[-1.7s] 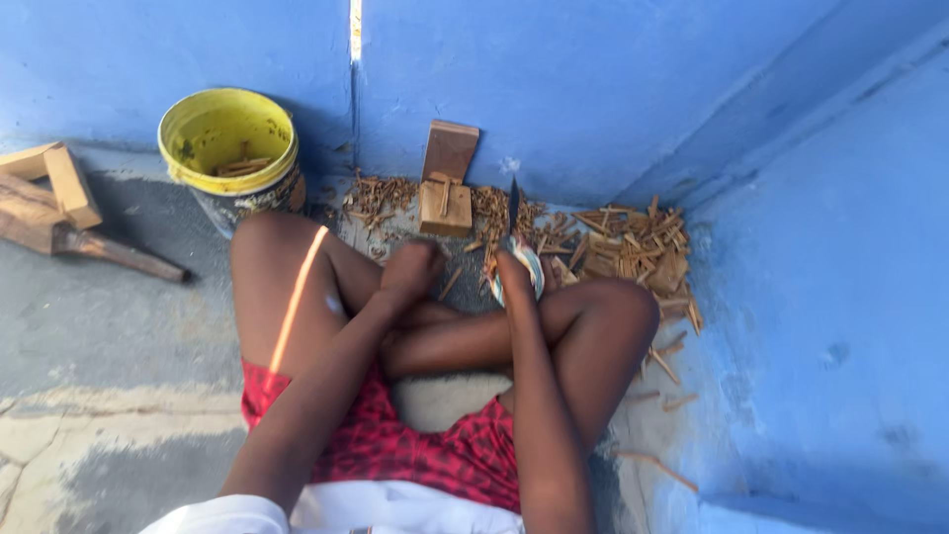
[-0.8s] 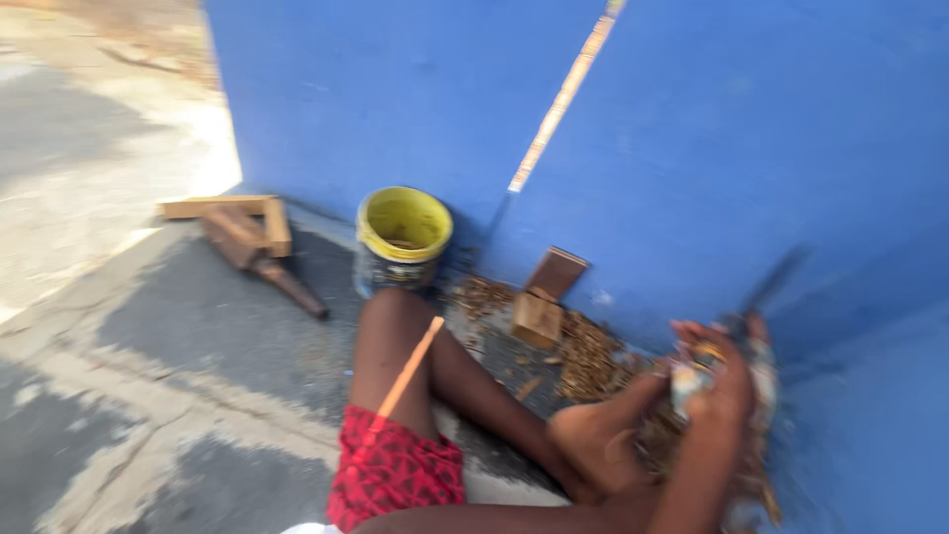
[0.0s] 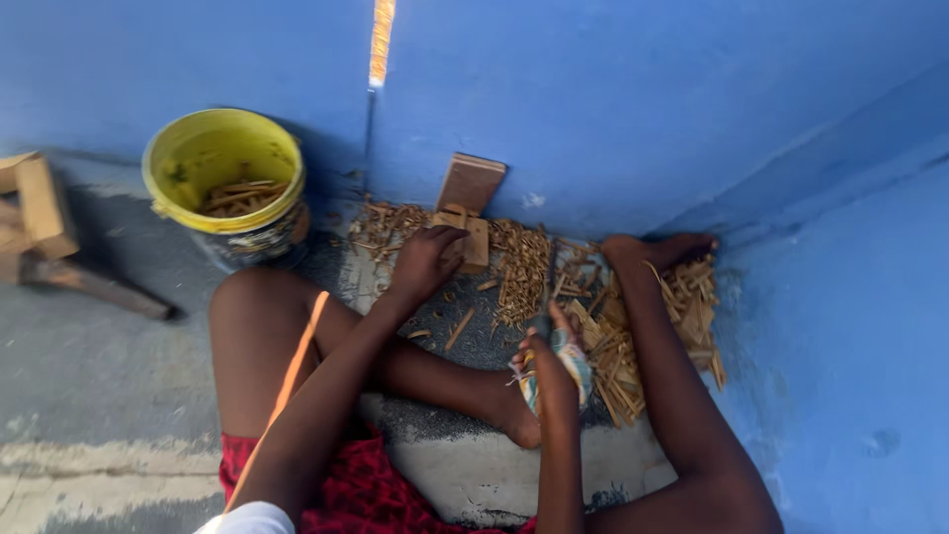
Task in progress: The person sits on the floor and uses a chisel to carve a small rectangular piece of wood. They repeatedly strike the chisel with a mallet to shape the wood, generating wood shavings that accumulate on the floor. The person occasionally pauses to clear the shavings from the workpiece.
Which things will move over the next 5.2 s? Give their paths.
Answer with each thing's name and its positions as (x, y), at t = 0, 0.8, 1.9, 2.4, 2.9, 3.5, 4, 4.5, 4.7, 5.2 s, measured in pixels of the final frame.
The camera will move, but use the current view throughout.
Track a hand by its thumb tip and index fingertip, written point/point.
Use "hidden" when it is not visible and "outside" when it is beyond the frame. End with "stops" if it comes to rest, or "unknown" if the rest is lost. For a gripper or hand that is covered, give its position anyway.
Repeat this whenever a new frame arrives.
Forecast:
wide-bladed chisel: (547, 304) (501, 326) (497, 319) (498, 288) (541, 335) (514, 335) (512, 330) (509, 325) (508, 327) (508, 317)
thin wooden stick: (463, 223) (463, 223) (463, 223) (463, 223) (463, 223) (496, 256) (503, 255) stops
left hand: (455, 259)/(459, 237) (485, 275)/(479, 255) (489, 329)/(505, 289) (489, 299)/(507, 261) (500, 291)/(500, 255) (495, 283)/(492, 262) (492, 279)/(491, 266) (492, 279)/(487, 243) (493, 280)/(481, 242) (493, 324)/(520, 291)
right hand: (534, 330)/(557, 301) (721, 245)/(711, 284) (721, 247)/(719, 276) (728, 277)/(710, 278) (732, 271)/(727, 300) (737, 281)/(727, 291) (515, 349)/(516, 329) (508, 346)/(510, 327) (507, 349)/(511, 331) (505, 341)/(510, 326)

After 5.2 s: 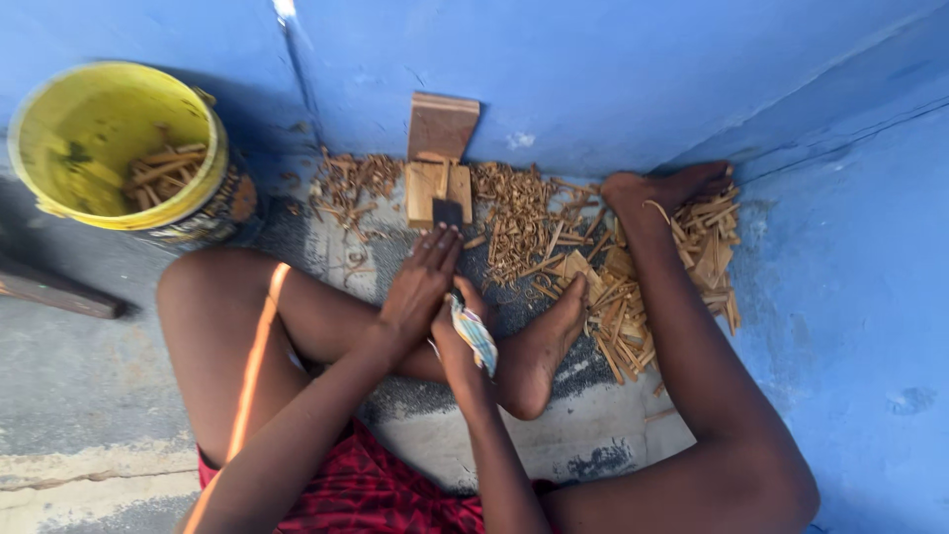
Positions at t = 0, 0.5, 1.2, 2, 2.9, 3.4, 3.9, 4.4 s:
wide-bladed chisel: (449, 267) (453, 237) (452, 268) (496, 249) (475, 277) (461, 286) (447, 257) (445, 230)
left hand: (435, 278)/(459, 234) (447, 267)/(459, 207) (440, 276)/(449, 228) (451, 257)/(444, 203) (436, 228)/(428, 207) (430, 237)/(410, 189) (442, 258)/(441, 211) (436, 252)/(440, 192)
right hand: (449, 297)/(453, 278) (450, 264)/(454, 247) (485, 262)/(516, 244) (492, 263)/(499, 247) (476, 299)/(477, 276) (465, 303)/(469, 277) (455, 286)/(459, 265) (450, 252)/(453, 233)

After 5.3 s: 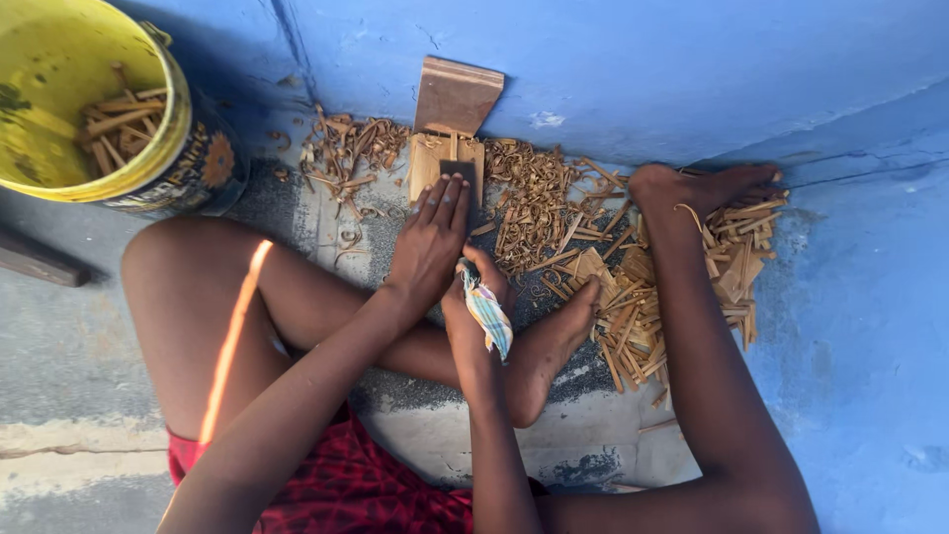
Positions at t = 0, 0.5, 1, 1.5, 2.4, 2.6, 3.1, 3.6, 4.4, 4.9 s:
wide-bladed chisel: (460, 237) (459, 232) (495, 248) (489, 264) (469, 272) (467, 271) (463, 275) (463, 262) (454, 222) (496, 237)
thin wooden stick: (454, 150) (454, 150) (454, 150) (449, 173) stops
left hand: (450, 247)/(461, 183) (445, 220)/(459, 169) (458, 225)/(447, 168) (449, 205)/(443, 178) (438, 205)/(407, 152) (441, 242)/(451, 194) (462, 289)/(470, 232) (465, 285)/(472, 221) (447, 237)/(466, 186) (458, 251)/(450, 184)
right hand: (711, 125)/(764, 172) (456, 252)/(459, 234) (495, 260)/(500, 240) (483, 289)/(496, 257) (471, 296)/(474, 273) (468, 298)/(473, 278) (461, 308)/(476, 275) (462, 301)/(470, 277) (454, 263)/(464, 246) (502, 261)/(508, 243)

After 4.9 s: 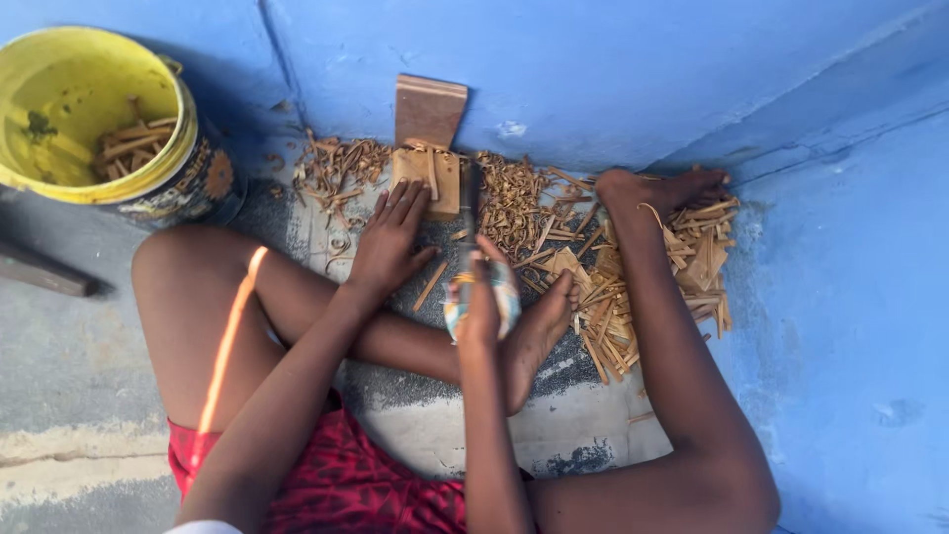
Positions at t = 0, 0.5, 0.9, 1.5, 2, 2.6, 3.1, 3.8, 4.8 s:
wide-bladed chisel: (470, 234) (476, 255) (453, 267) (442, 266) (435, 238) (486, 247) (456, 249) (520, 245) (437, 234)
thin wooden stick: (432, 174) (428, 182) (425, 176) (425, 171) (425, 171) (425, 171) (412, 158) (426, 235) (375, 154)
left hand: (436, 250)/(426, 187) (427, 219)/(423, 190) (420, 210)/(416, 186) (415, 247)/(421, 196) (426, 252)/(445, 203) (423, 223)/(419, 183) (400, 183)/(391, 170) (409, 268)/(417, 244) (373, 177)/(361, 160)
right hand: (475, 256)/(482, 240) (484, 276)/(488, 260) (458, 289)/(459, 271) (452, 291)/(453, 274) (434, 269)/(439, 250) (486, 266)/(490, 250) (469, 277)/(476, 259) (528, 310)/(545, 283) (455, 282)/(470, 248)

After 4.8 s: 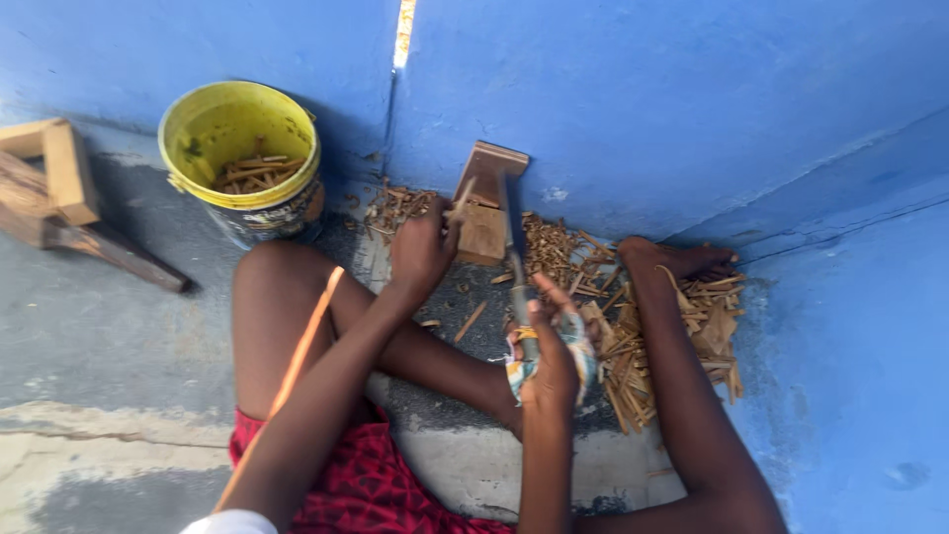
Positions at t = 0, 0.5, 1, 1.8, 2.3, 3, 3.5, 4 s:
wide-bladed chisel: (517, 267) (513, 294) (497, 289) (484, 273) (488, 274) (492, 283) (481, 283) (475, 267)
thin wooden stick: (461, 202) (475, 229) (478, 225) (475, 218) (477, 213) (477, 218) (474, 216) hidden
left hand: (458, 220)/(448, 206) (477, 245)/(464, 235) (475, 256)/(468, 240) (464, 251)/(463, 243) (462, 246)/(462, 239) (468, 251)/(470, 237) (464, 249)/(464, 243) (458, 241)/(462, 230)
right hand: (531, 306)/(541, 281) (522, 316)/(529, 303) (501, 308)/(507, 292) (492, 291)/(493, 280) (494, 292)/(492, 281) (502, 303)/(502, 291) (493, 301)/(494, 290) (481, 280)/(485, 268)

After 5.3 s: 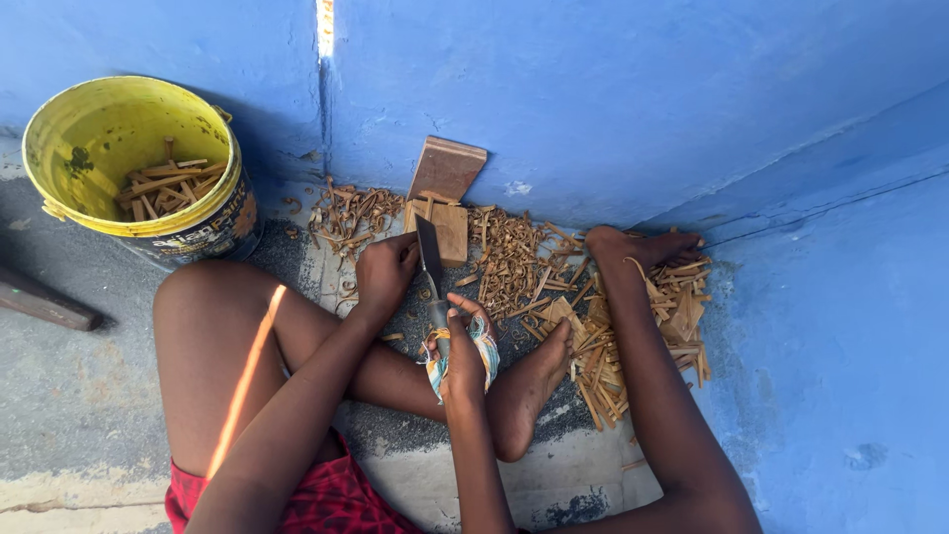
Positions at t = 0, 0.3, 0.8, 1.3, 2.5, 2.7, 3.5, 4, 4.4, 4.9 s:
wide-bladed chisel: (434, 286) (433, 284) (423, 277) (423, 275) (440, 285) (436, 288) (427, 268) (427, 259) (516, 236) (678, 293)
left hand: (418, 247)/(420, 233) (417, 247)/(419, 234) (410, 244)/(415, 232) (409, 244)/(411, 234) (419, 250)/(419, 235) (418, 248)/(418, 236) (410, 242)/(411, 231) (415, 250)/(411, 218) (414, 241)/(408, 226) (396, 213)/(397, 196)
right hand: (451, 309)/(452, 297) (448, 305)/(452, 292) (433, 295)/(436, 283) (432, 295)/(435, 283) (461, 308)/(464, 298) (454, 308)/(452, 299) (438, 288)/(432, 282) (440, 271)/(433, 265) (534, 257)/(547, 240) (712, 307)/(704, 274)

